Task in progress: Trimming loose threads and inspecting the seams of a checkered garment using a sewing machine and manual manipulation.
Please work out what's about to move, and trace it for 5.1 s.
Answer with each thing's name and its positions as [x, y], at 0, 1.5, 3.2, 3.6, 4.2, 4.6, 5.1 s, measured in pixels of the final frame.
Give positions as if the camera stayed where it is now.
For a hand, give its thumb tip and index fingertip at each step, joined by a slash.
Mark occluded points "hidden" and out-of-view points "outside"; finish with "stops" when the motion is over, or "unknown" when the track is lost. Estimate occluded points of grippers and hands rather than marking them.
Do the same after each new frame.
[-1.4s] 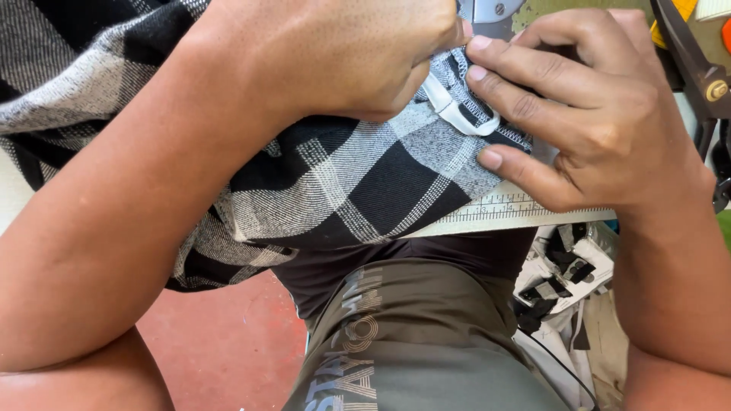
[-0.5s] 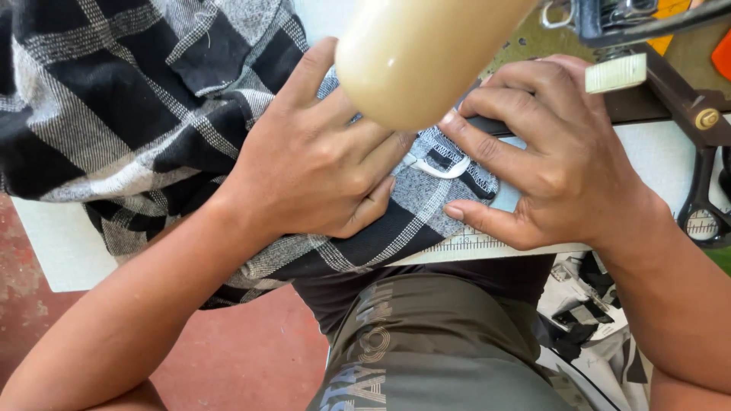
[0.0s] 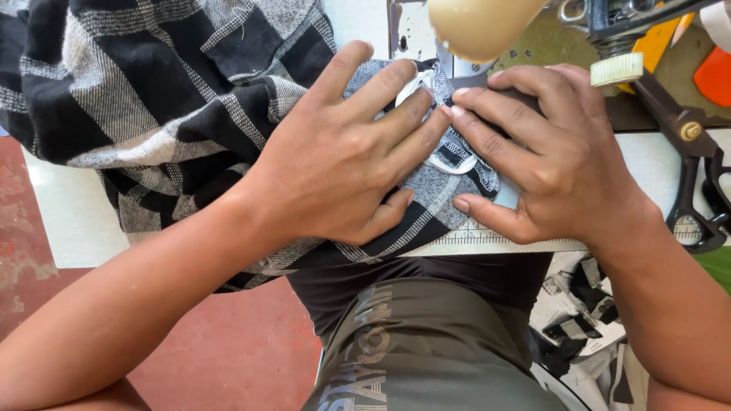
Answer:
black and white checkered garment: [211, 120] [214, 26] [234, 78] [246, 71] [241, 62] [246, 61] [247, 63]
left hand: [414, 191]/[438, 109] [423, 87]/[457, 30] [423, 152]/[442, 86] [428, 151]/[441, 86] [432, 138]/[468, 55] [433, 129]/[444, 74] [423, 151]/[440, 77]
right hand: [451, 198]/[452, 111] [447, 137]/[475, 50] outside [639, 126]/[629, 91] [516, 103]/[509, 62] [516, 98]/[528, 92] [515, 93]/[537, 109]

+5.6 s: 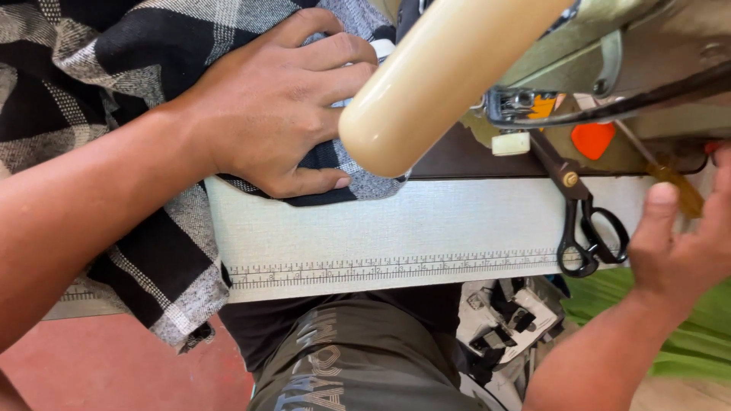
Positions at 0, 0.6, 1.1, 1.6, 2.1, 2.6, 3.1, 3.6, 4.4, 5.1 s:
black and white checkered garment: [171, 80] [137, 115] [180, 162] [197, 133] [162, 149] [160, 103] [168, 104] [166, 117] [181, 115] [173, 126]
left hand: [356, 181]/[372, 111] [341, 192]/[385, 122] [339, 273]/[343, 258] [343, 283]/[342, 271] [333, 135]/[351, 136] [364, 167]/[342, 186] [341, 133]/[339, 125] [380, 115]/[349, 107] [362, 130]/[368, 139] [370, 122]/[361, 87]

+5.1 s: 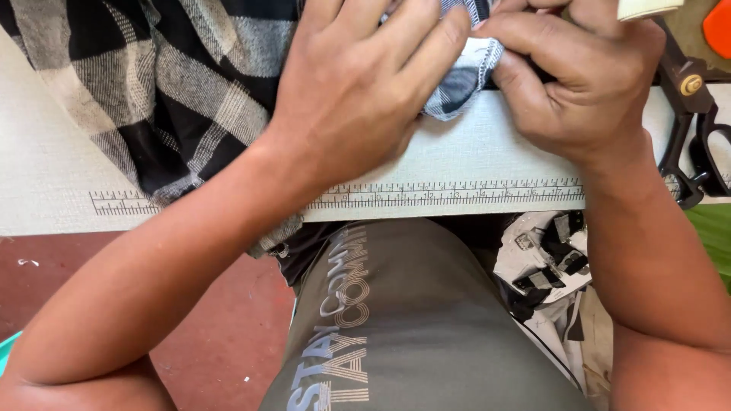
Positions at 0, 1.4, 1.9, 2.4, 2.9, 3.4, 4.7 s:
black and white checkered garment: [234, 80] [217, 94] [223, 95] [222, 77] [214, 57] [209, 37] [193, 52]
left hand: [465, 69]/[456, 21] [411, 95]/[433, 41] [425, 99]/[448, 40] [436, 96]/[449, 40] [432, 113]/[469, 35] [426, 35]/[446, 40] [421, 52]/[428, 30]
right hand: [506, 34]/[481, 29] [513, 30]/outside [516, 34]/[491, 3] [511, 40]/[487, 7] [513, 88]/[474, 17] [502, 35]/[477, 13] [501, 20]/[469, 14]

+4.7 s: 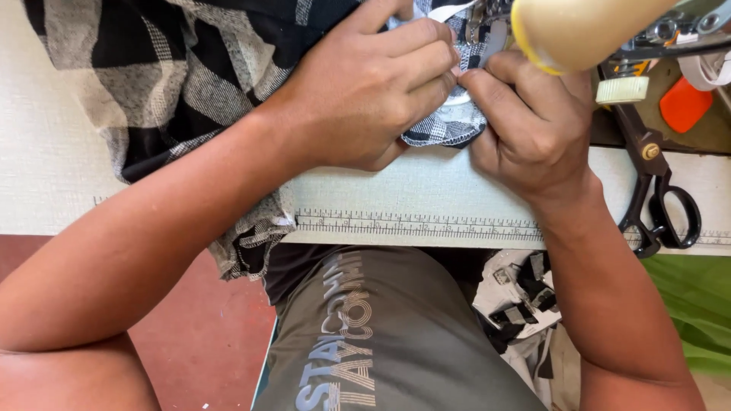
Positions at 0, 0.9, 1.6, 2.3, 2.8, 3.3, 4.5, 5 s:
black and white checkered garment: [223, 80] [230, 69] [219, 68] [216, 71] [229, 68] [232, 82] [232, 82] [238, 69]
left hand: [424, 100]/[431, 83] [426, 125]/[444, 65] [423, 124]/[438, 66] [432, 131]/[426, 66] [443, 138]/[453, 105] [414, 151]/[456, 91] [449, 116]/[450, 113] [459, 110]/[457, 111]
right hand: [493, 84]/[467, 74] [501, 97]/[466, 84] [505, 86]/[462, 75] [506, 93]/[470, 53] [464, 135]/[472, 125] [486, 96]/[510, 66] [491, 107]/[472, 85] [501, 105]/[468, 97]

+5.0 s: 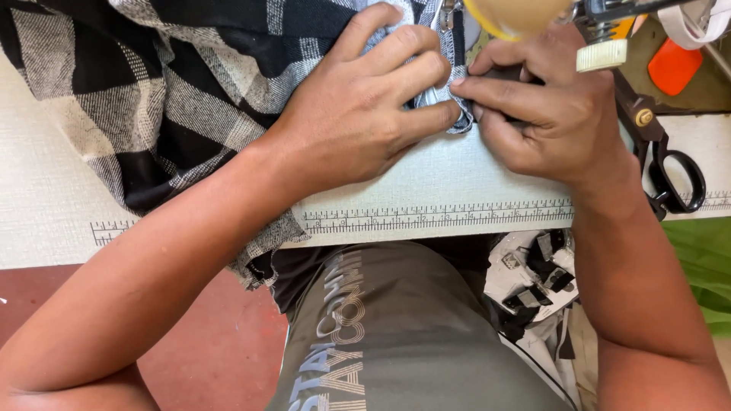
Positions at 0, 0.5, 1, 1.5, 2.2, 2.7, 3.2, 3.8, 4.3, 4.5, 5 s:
black and white checkered garment: [223, 86] [216, 90] [222, 100] [223, 90] [226, 129] [210, 86] [225, 104] [223, 107] [229, 95] [225, 94] [219, 90]
left hand: [447, 101]/[444, 103] [423, 144]/[437, 66] [415, 150]/[439, 68] [418, 139]/[438, 62] [382, 71]/[381, 71] [418, 108]/[438, 65] [432, 105]/[435, 95] [429, 118]/[422, 120] [449, 113]/[433, 131] [453, 108]/[438, 131] [413, 154]/[432, 77]
right hand: [489, 92]/[455, 88] [473, 79]/[457, 90] [464, 94]/[453, 98] [468, 87]/[451, 95] [463, 102]/[452, 68] [450, 131]/[461, 115] [465, 99]/[481, 59] [479, 100]/[470, 73] [496, 128]/[455, 77] [492, 103]/[452, 79] [471, 78]/[458, 84]

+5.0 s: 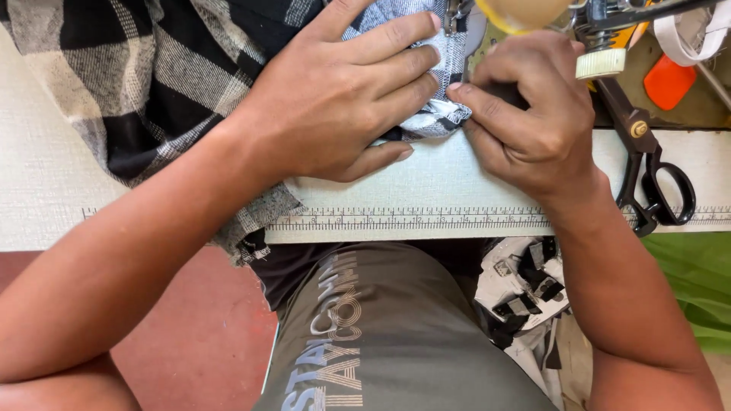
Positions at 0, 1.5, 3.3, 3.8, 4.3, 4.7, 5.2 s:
black and white checkered garment: [217, 80] [196, 76] [263, 87] [254, 112] [224, 94] [232, 96] [232, 92]
left hand: [409, 154]/[431, 79] [410, 110]/[431, 110] unknown
right hand: [469, 81]/[456, 87] [456, 130]/[457, 116] [455, 87]/[448, 72] [453, 143]/[451, 131] [475, 105]/[467, 92] [500, 119]/[477, 87] [467, 104]/[471, 92]

